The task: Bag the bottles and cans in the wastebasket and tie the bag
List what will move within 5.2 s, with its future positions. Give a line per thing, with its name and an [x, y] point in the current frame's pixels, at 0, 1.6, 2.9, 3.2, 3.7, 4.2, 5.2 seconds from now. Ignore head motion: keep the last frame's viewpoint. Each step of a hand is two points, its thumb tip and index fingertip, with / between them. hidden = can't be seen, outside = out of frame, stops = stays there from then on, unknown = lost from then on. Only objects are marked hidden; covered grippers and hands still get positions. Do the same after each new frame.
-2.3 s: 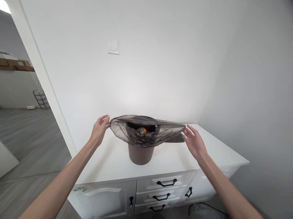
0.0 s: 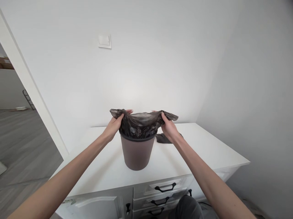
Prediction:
dark trash bag of bottles and cans: [140, 125] [137, 126] [141, 130] [141, 130] [141, 130] [138, 130] [138, 135]
left hand: [127, 111]/[131, 111] [132, 104]/[130, 112] [138, 123]/[141, 125] [140, 121]/[142, 120] [138, 116]/[140, 123] [139, 108]/[141, 116] [133, 106]/[133, 113]
right hand: [161, 113]/[156, 113] [138, 109]/[139, 111] unknown

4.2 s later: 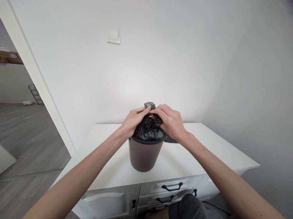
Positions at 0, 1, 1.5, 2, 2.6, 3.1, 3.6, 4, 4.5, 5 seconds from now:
mauve plastic wastebasket: [145, 153] [145, 153] [145, 153] [147, 148] [145, 137] [143, 135] stops
dark trash bag of bottles and cans: [148, 128] [148, 133] [150, 121] [183, 134] [208, 144] [207, 149] [207, 152] stops
left hand: [153, 106]/[153, 114] [146, 104]/[145, 111] [135, 112]/[132, 106] [146, 154]/[144, 144] [147, 137]/[145, 131] [129, 140]/[122, 127] [123, 149]/[119, 142] [124, 150]/[120, 143] stops
right hand: [157, 114]/[150, 115] [157, 137]/[156, 129] [152, 104]/[155, 110] unknown

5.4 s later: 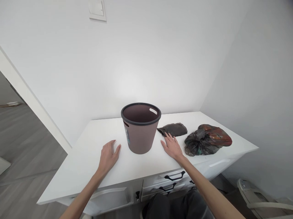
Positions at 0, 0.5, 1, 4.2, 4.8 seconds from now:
empty dark trash bag: [173, 130] [166, 150] [160, 167] [150, 115] [151, 121]
left hand: [120, 146]/[116, 141] [122, 152]/[122, 146] [144, 161]/[144, 163] [142, 132]/[140, 114] [150, 133]/[139, 112]
right hand: [162, 141]/[163, 137] [178, 152]/[173, 145] [175, 154]/[169, 143] [147, 120]/[147, 111] [152, 112]/[149, 110]

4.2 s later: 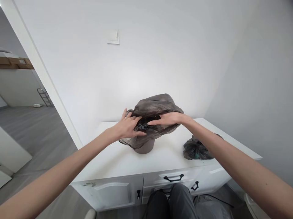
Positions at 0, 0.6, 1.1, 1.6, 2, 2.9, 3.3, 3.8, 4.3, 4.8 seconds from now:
mauve plastic wastebasket: [145, 147] [145, 147] [145, 147] [145, 147] [145, 147] [145, 147] [139, 144] [158, 130] [180, 128] [183, 128]
empty dark trash bag: [151, 119] [152, 124] [144, 126] [140, 125] [141, 127] [141, 129] [139, 130] [160, 117] [182, 116] [187, 117]
left hand: [144, 133]/[143, 118] [149, 132]/[142, 116] [138, 120]/[132, 103] [136, 120]/[127, 102] [131, 107]/[137, 116] [119, 126]/[125, 136] [121, 132]/[124, 137] [121, 146]/[121, 150] stops
right hand: [148, 123]/[149, 116] [153, 116]/[151, 115] [144, 126]/[143, 126] [134, 126]/[136, 126] [153, 105]/[149, 111] [160, 126]/[154, 116] [148, 134]/[148, 132] [165, 118]/[167, 119] [185, 115]/[187, 114] [162, 136]/[160, 127]

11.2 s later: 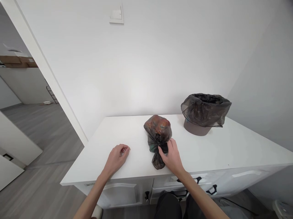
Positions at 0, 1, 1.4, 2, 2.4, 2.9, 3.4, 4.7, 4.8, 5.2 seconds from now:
dark trash bag of bottles and cans: [158, 135] [159, 133] [159, 133] [157, 133] [155, 132] [156, 133] [156, 132] [153, 136] [153, 137] [155, 142]
left hand: [129, 148]/[129, 152] [155, 147]/[158, 139] [153, 145]/[155, 138] [148, 143]/[150, 139] [141, 140]/[140, 137] [149, 142]/[147, 141] [137, 138]/[138, 144] [127, 154]/[133, 151] [124, 155]/[130, 155] [135, 183]/[145, 170]
right hand: [160, 147]/[160, 141] [161, 146]/[160, 143] [161, 145]/[161, 143] [166, 143]/[163, 143] [174, 140]/[171, 140] [169, 141]/[167, 142] [179, 138]/[172, 142] [166, 149]/[160, 147] [167, 152]/[163, 151] [172, 170]/[170, 163]

